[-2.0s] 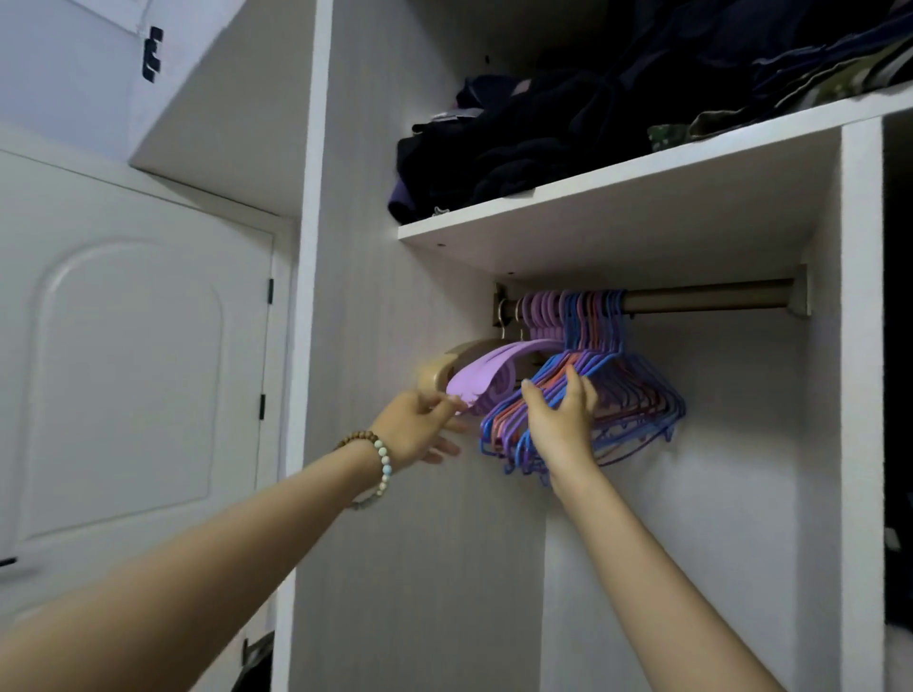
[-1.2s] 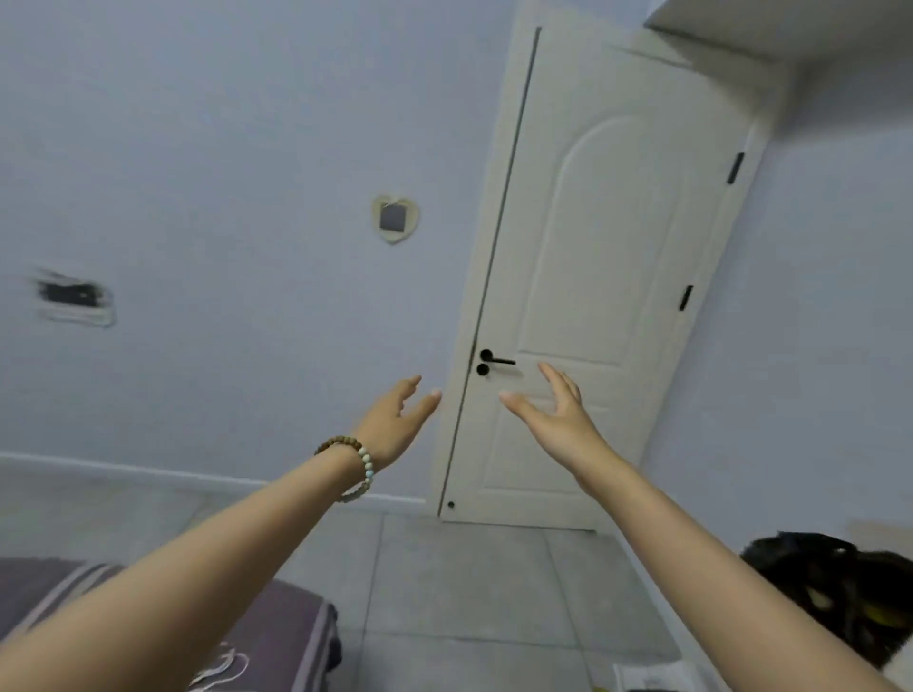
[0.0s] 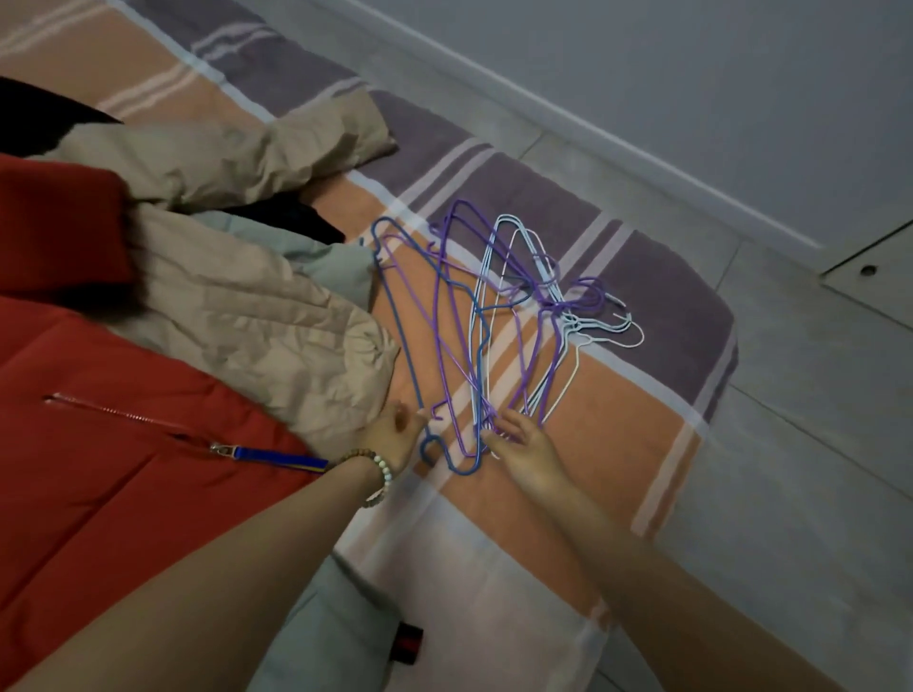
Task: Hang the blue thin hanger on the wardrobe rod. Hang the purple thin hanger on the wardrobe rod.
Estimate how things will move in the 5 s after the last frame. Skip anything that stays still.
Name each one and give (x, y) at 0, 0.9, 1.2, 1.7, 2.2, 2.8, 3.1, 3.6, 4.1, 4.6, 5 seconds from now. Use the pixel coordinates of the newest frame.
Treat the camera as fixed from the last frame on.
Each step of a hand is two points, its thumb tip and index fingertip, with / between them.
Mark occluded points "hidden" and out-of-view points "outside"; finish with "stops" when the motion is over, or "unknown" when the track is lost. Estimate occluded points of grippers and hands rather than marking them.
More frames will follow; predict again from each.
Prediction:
blue thin hanger: (435, 342) (531, 313) outside hidden hidden hidden hidden hidden hidden hidden hidden
left hand: (433, 411)/(401, 402) (464, 389)/(482, 393) (668, 305)/(694, 319) unknown
right hand: (481, 435)/(497, 411) (503, 440)/(506, 413) (733, 409)/(781, 375) unknown

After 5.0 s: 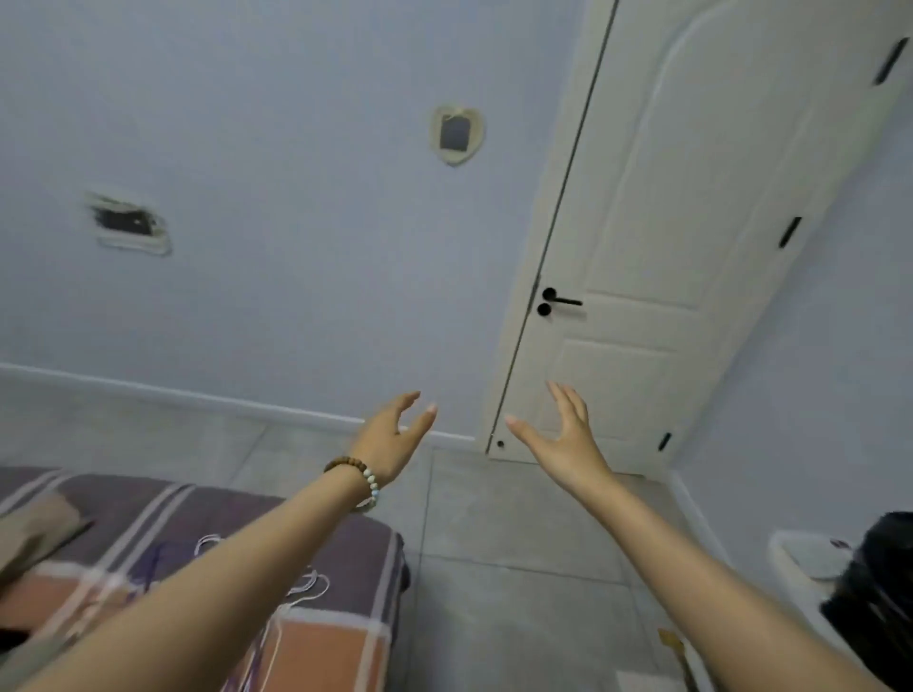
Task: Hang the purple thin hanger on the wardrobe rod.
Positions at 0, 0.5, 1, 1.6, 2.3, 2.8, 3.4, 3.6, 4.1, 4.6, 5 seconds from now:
purple thin hanger: (164, 661) (164, 661) (164, 661) (158, 676) (497, 556) outside hidden hidden hidden hidden hidden
left hand: (433, 406)/(419, 388) (140, 664)/(117, 659) outside outside (374, 532)/(400, 567) outside unknown
right hand: (507, 415)/(547, 377) (239, 633)/(283, 582) outside outside (401, 533)/(415, 533) outside unknown

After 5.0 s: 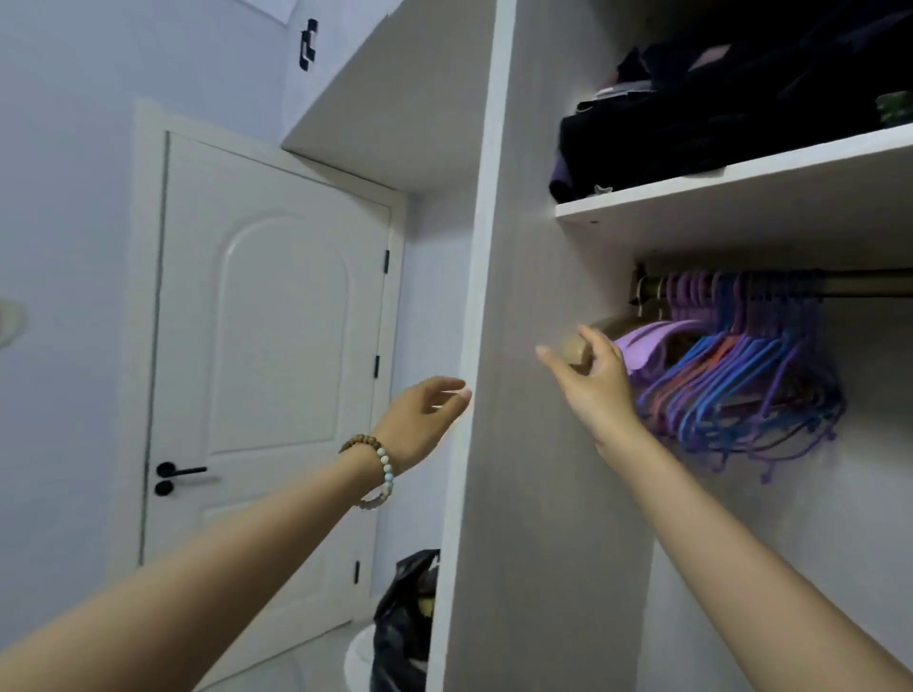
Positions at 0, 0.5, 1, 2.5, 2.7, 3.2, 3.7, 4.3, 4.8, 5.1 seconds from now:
light purple thin hanger: hidden hidden hidden hidden hidden hidden outside outside (669, 594) (832, 464)
left hand: (469, 390)/(468, 381) outside unknown
right hand: (536, 349)/(572, 326) outside/(47, 498) outside unknown

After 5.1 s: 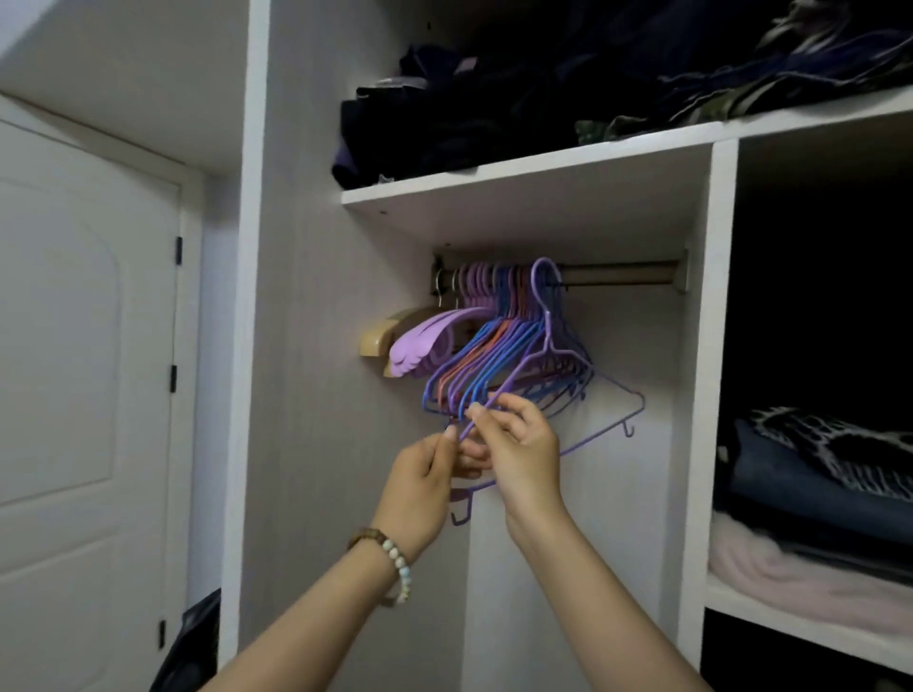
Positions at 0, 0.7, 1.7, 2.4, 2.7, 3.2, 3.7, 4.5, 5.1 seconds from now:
light purple thin hanger: (553, 414) (589, 348) (546, 366) hidden hidden hidden hidden hidden hidden
left hand: (455, 426)/(485, 459) (525, 356)/(536, 360) (227, 348)/(253, 354) unknown
right hand: (473, 407)/(488, 398) (541, 328)/(540, 328) (324, 334)/(363, 308) unknown

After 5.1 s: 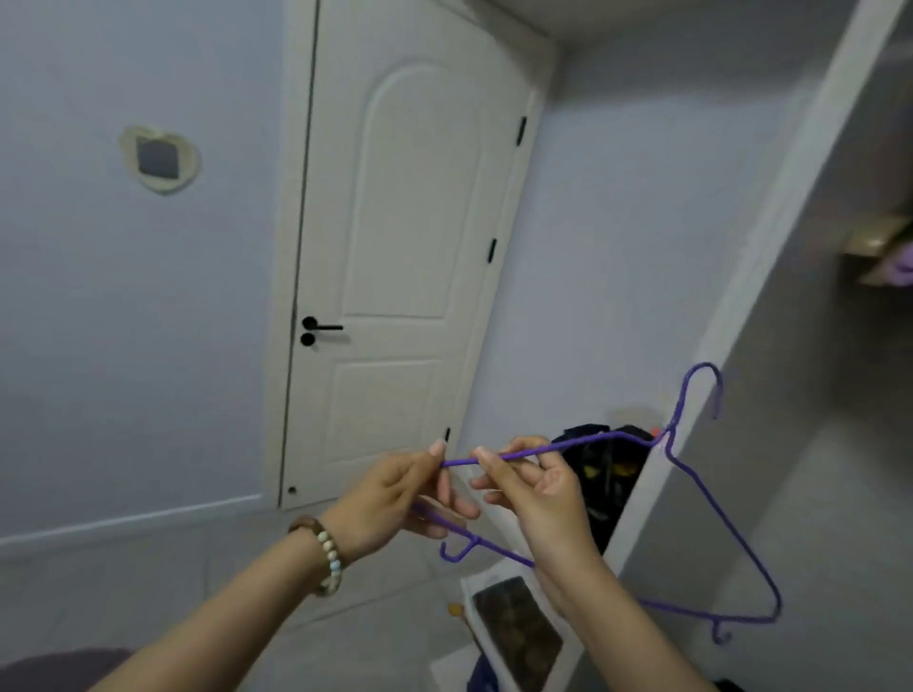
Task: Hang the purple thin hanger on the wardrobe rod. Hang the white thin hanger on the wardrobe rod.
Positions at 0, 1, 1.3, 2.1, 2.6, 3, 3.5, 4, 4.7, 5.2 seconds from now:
purple thin hanger: (631, 531) outside outside outside stops
left hand: (439, 440)/(448, 496) outside outside outside (584, 297)/(566, 288) (149, 533)/(119, 515) outside outside outside outside
right hand: (477, 454)/(504, 451) outside outside outside (656, 288)/(670, 262) (258, 499)/(301, 456) outside outside outside outside

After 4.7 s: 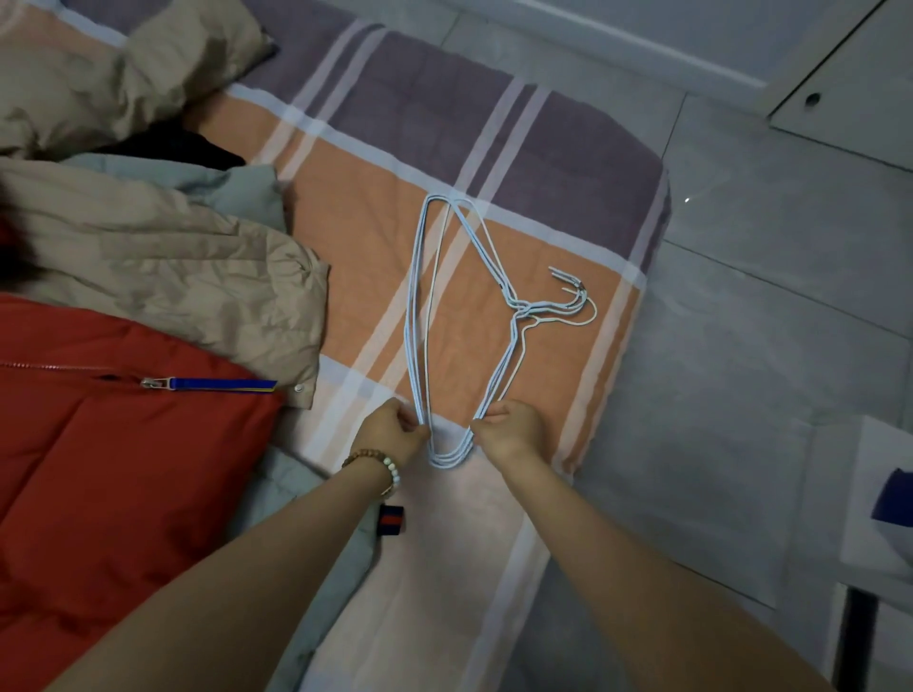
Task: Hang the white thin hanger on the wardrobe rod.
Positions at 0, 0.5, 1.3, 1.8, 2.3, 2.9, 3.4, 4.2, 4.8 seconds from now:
white thin hanger: (459, 325) (517, 273) (789, 324) hidden hidden hidden hidden hidden hidden
left hand: (422, 429)/(417, 426) (449, 383)/(454, 386) (649, 356)/(666, 396) unknown
right hand: (470, 423)/(473, 418) (512, 409)/(534, 397) (703, 365)/(738, 353) unknown

